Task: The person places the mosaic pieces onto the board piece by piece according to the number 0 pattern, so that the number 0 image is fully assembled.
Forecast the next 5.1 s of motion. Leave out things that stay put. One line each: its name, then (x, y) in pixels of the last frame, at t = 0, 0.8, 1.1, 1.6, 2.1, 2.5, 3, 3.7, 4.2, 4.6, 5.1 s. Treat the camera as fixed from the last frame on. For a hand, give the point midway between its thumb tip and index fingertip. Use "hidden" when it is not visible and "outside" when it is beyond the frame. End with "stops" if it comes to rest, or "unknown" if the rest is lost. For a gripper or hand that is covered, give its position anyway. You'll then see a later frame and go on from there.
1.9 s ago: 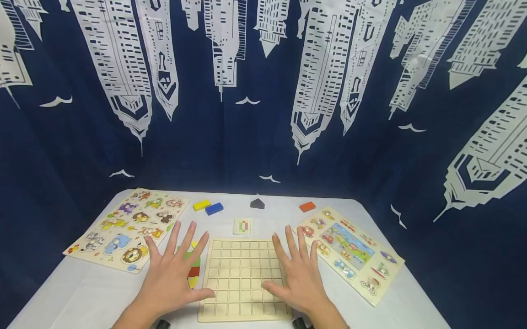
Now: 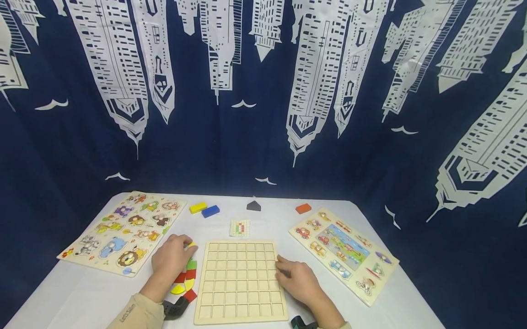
yellow quarter-circle tile: (192, 245) (213, 248) (229, 248) (234, 252) stops
left hand: (199, 247) (217, 245) (234, 246) (240, 250) (240, 254) (240, 253) (217, 243) (173, 277) (179, 280) (180, 279) (182, 272)

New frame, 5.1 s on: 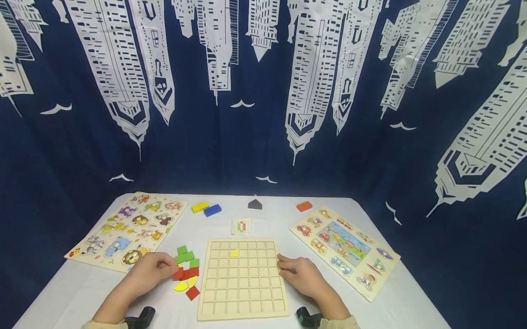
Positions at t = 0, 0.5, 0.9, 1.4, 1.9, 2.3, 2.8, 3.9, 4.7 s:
red square tile: (178, 273) (213, 254) (241, 251) stops
yellow quarter-circle tile: (175, 268) (175, 268) (175, 268) (175, 268) (175, 268) (175, 268) (177, 267) (177, 268) (232, 252)
left hand: (184, 269) (217, 251) (245, 247) (247, 250) (243, 246) (182, 254) (181, 268) (180, 264) (235, 246)

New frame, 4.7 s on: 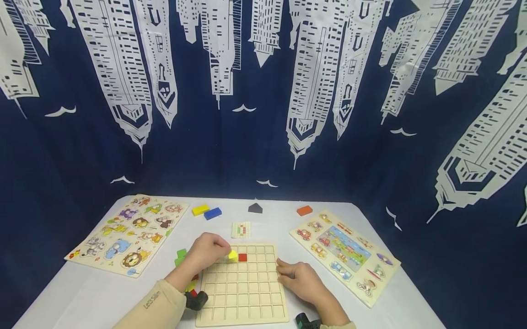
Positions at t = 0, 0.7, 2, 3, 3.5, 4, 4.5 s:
yellow quarter-circle tile: (232, 255) (252, 258) stops
green square tile: (179, 261) (179, 261) (179, 261) (180, 262) (179, 262) (183, 259) (217, 262)
left hand: (235, 249) (255, 253) (177, 259) (183, 263) (182, 259) (186, 257) (221, 257)

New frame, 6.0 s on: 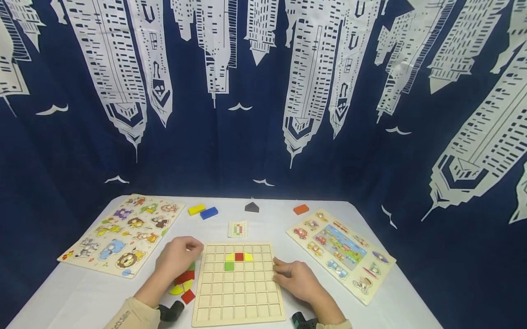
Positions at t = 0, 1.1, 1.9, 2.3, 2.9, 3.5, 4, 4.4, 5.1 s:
green square tile: hidden (179, 252) (178, 252) (208, 262) (229, 275) stops
left hand: (208, 248) (180, 253) (180, 250) (211, 257) (234, 273) (237, 279) (212, 257) (189, 258) (186, 256)

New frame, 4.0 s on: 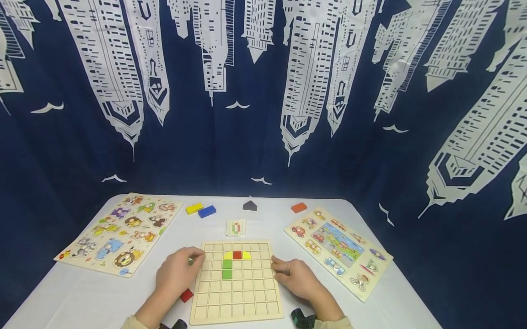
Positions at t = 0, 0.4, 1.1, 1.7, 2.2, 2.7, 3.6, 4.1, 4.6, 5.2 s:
green square tile: (184, 258) (184, 257) (182, 257) (218, 275) (226, 284) stops
yellow quarter-circle tile: (174, 289) (174, 289) (174, 289) (174, 289) (174, 289) (175, 288) (178, 287) (177, 285) (206, 294) (229, 296)
left hand: (211, 256) (187, 256) (184, 255) (221, 271) (232, 283) (224, 275) (181, 290) (179, 284) (210, 290) (233, 296)

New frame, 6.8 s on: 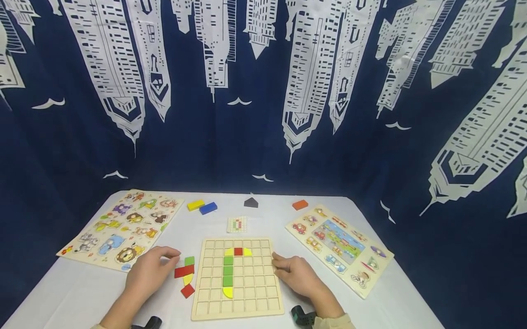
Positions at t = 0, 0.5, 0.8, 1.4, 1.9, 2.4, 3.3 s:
green square tile: (189, 260) (191, 261) (190, 261) (227, 278) (238, 290) stops
left hand: (189, 259) (195, 261) (193, 260) (230, 275) (244, 288) (245, 292) (183, 265)

